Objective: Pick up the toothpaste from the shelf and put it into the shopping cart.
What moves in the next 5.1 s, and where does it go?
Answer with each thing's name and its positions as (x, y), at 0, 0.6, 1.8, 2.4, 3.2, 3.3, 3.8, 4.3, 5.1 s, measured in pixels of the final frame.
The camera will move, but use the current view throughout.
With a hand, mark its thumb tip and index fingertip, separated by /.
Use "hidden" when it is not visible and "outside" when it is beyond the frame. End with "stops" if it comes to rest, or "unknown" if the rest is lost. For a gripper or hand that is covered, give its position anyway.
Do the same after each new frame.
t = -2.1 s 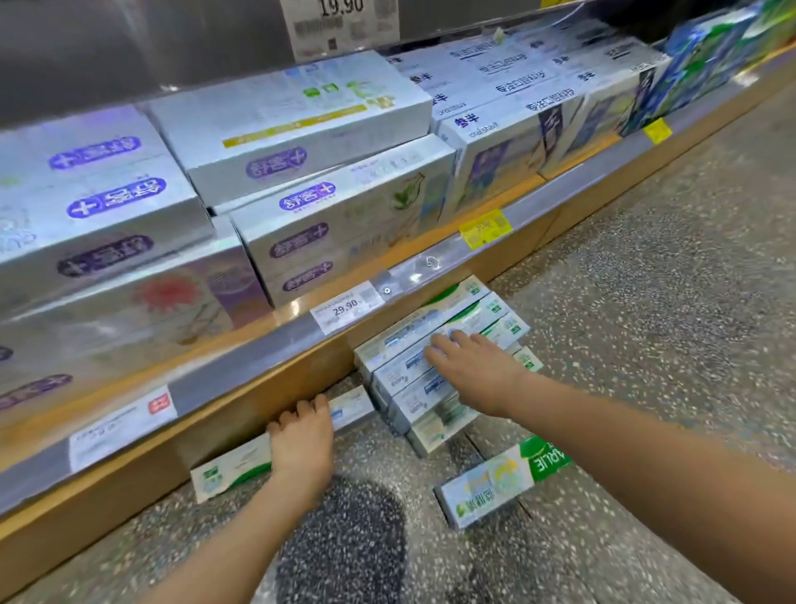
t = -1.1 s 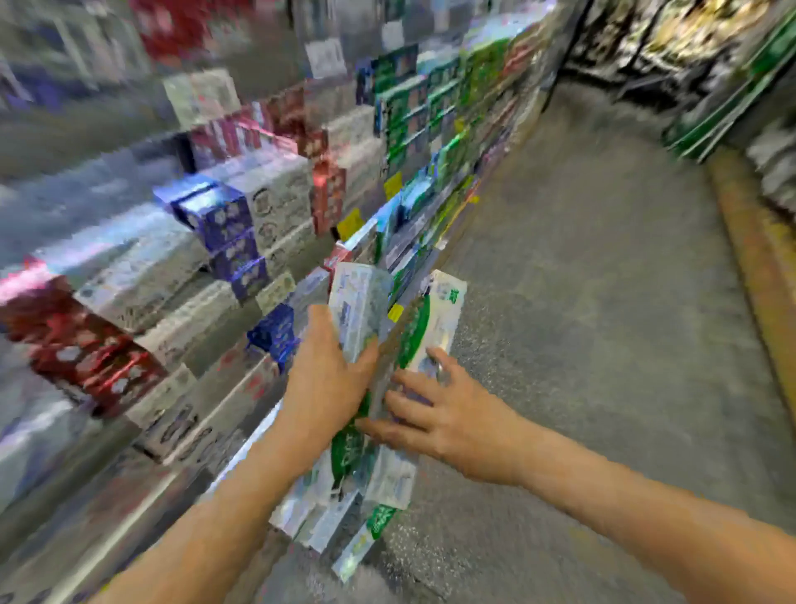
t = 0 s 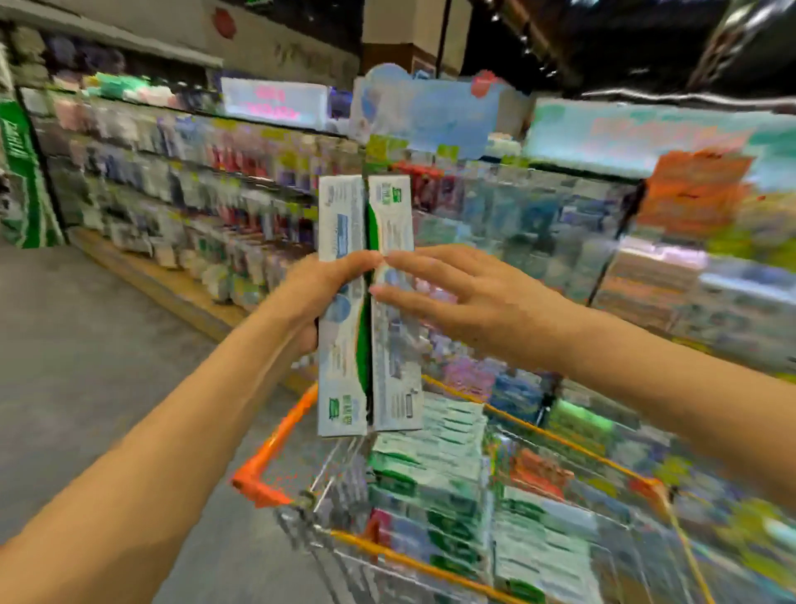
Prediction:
white and blue toothpaste box: (343, 305) (594, 393) (568, 383) (561, 410) (557, 527) (553, 530) (557, 487) hidden hidden
white and blue toothpaste box: (396, 303) (615, 417) (557, 542) (547, 539) (547, 539) (547, 539) (547, 539) hidden hidden
left hand: (394, 249)/(378, 253) (619, 381)/(614, 381) (568, 395)/(549, 392) (565, 424)/(559, 410) (555, 432)/(544, 420) (553, 429)/(541, 419) (534, 403)/(528, 386) (393, 376)/(369, 350) outside
right hand: (432, 293)/(383, 274) (600, 389)/(603, 378) (556, 513)/(555, 533) (568, 422)/(553, 431) (566, 525)/(562, 546) (562, 528)/(560, 549) (551, 445)/(562, 450) (403, 385)/(401, 359) outside

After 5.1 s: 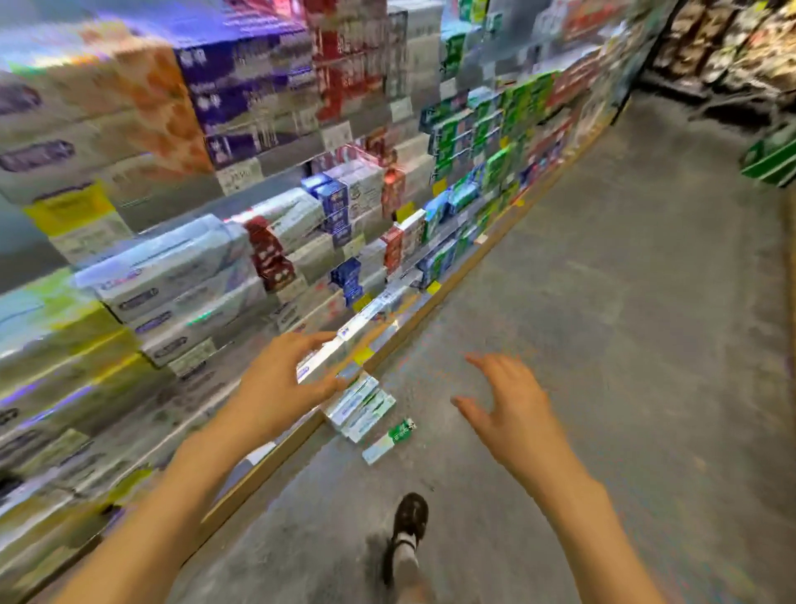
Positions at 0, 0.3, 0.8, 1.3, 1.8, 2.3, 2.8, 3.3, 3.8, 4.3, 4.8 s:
white and blue toothpaste box: (348, 394) (348, 394) (348, 394) (351, 390) (363, 379) (463, 233) (674, 61) hidden hidden hidden hidden
white and blue toothpaste box: (354, 401) (354, 401) (354, 401) (356, 400) (367, 392) (464, 254) (646, 113) hidden hidden hidden hidden
left hand: (350, 378)/(339, 331) (364, 315)/(354, 292) (354, 368)/(344, 365) (337, 401)/(330, 409) (349, 384)/(341, 397) (433, 231)/(434, 235) (607, 57)/(598, 62) unknown
right hand: (453, 411)/(464, 373) (425, 303)/(426, 277) (394, 335)/(396, 328) (365, 376)/(371, 378) (368, 362)/(378, 360) (502, 218)/(501, 231) outside/(779, 70) unknown

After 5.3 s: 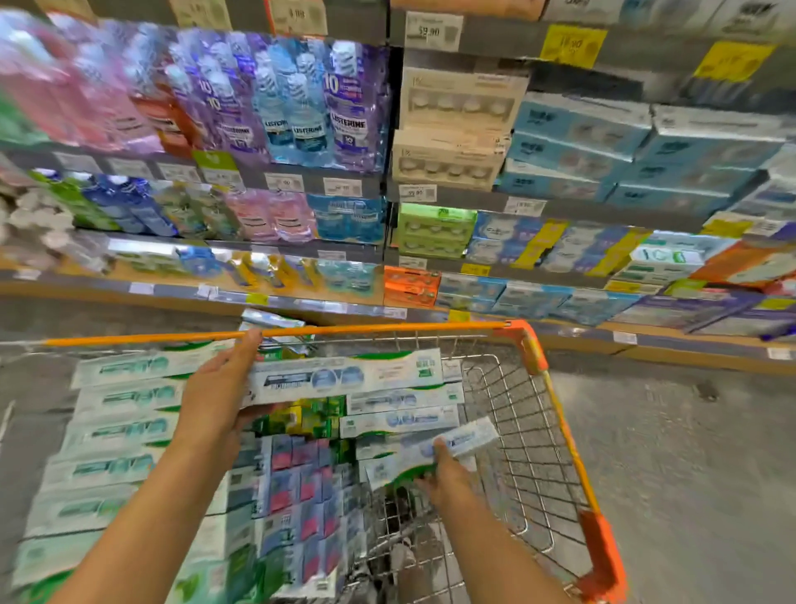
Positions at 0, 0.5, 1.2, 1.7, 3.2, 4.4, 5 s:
white and blue toothpaste box: (432, 452) (408, 443) (406, 443) (405, 443) hidden hidden hidden
white and blue toothpaste box: (342, 376) (360, 385) (426, 430) (413, 472) hidden hidden hidden
left hand: (256, 326)/(267, 339) (264, 360)/(281, 366) (358, 384)/(358, 390) (341, 411)/(338, 410) unknown
right hand: (428, 440)/(422, 459) (406, 457)/(401, 461) (428, 405)/(422, 414) (411, 452)/(420, 469) unknown

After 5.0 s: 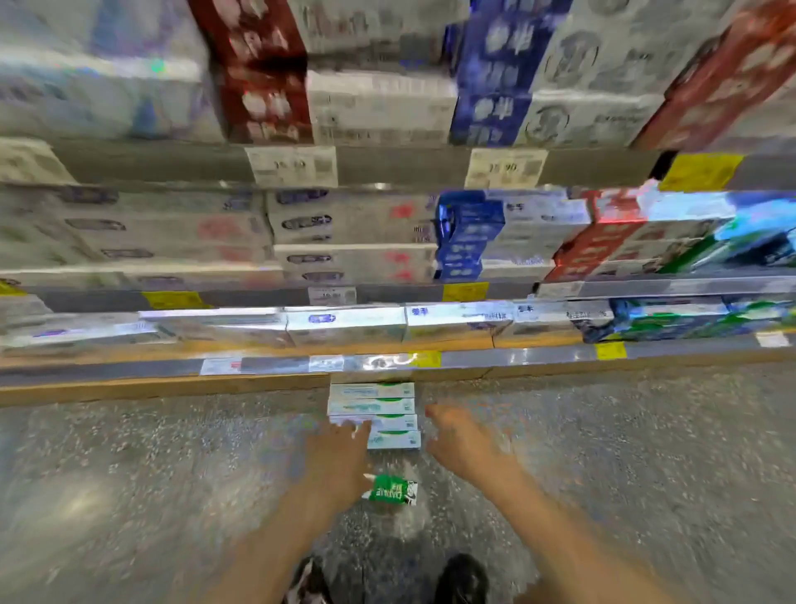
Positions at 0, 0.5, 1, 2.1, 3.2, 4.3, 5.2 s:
white and teal toothpaste box: (379, 440) (379, 440) (379, 440) (379, 440) (378, 450) (380, 374) (395, 368)
white, blue and green Darlie toothpaste box: (371, 487) (371, 487) (376, 464) (377, 460) (380, 469) (407, 394) (430, 386)
left hand: (381, 501)/(370, 434) (347, 512)/(371, 449) (358, 466)/(373, 430) (362, 474)/(335, 428) (355, 457)/(354, 455) (406, 388)/(378, 345) (422, 394)/(405, 334)
right hand: (426, 438)/(424, 416) (388, 482)/(381, 442) (403, 473)/(387, 433) (412, 468)/(413, 425) (391, 453)/(389, 432) (387, 391)/(397, 364) (399, 363)/(412, 346)

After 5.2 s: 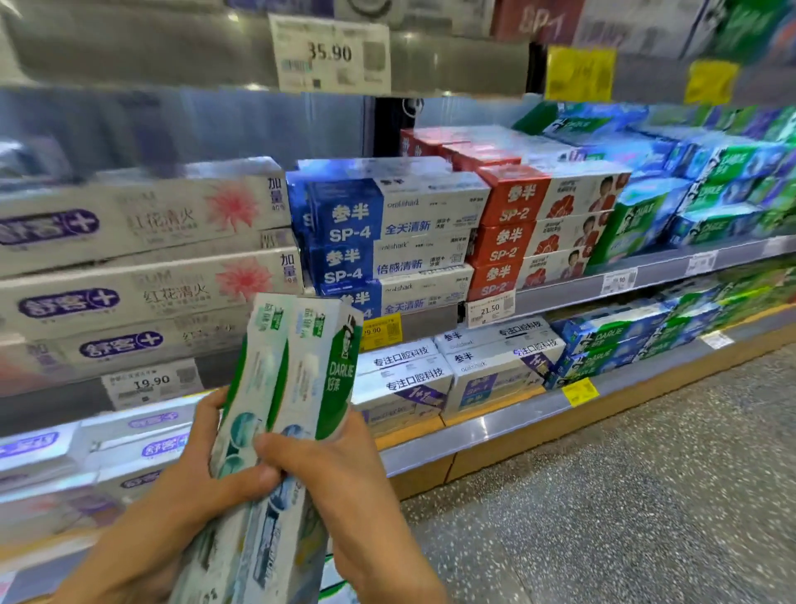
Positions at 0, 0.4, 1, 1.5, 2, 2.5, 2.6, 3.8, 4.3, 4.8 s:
white, blue and green Darlie toothpaste box: (296, 458) outside hidden hidden hidden hidden hidden hidden hidden hidden

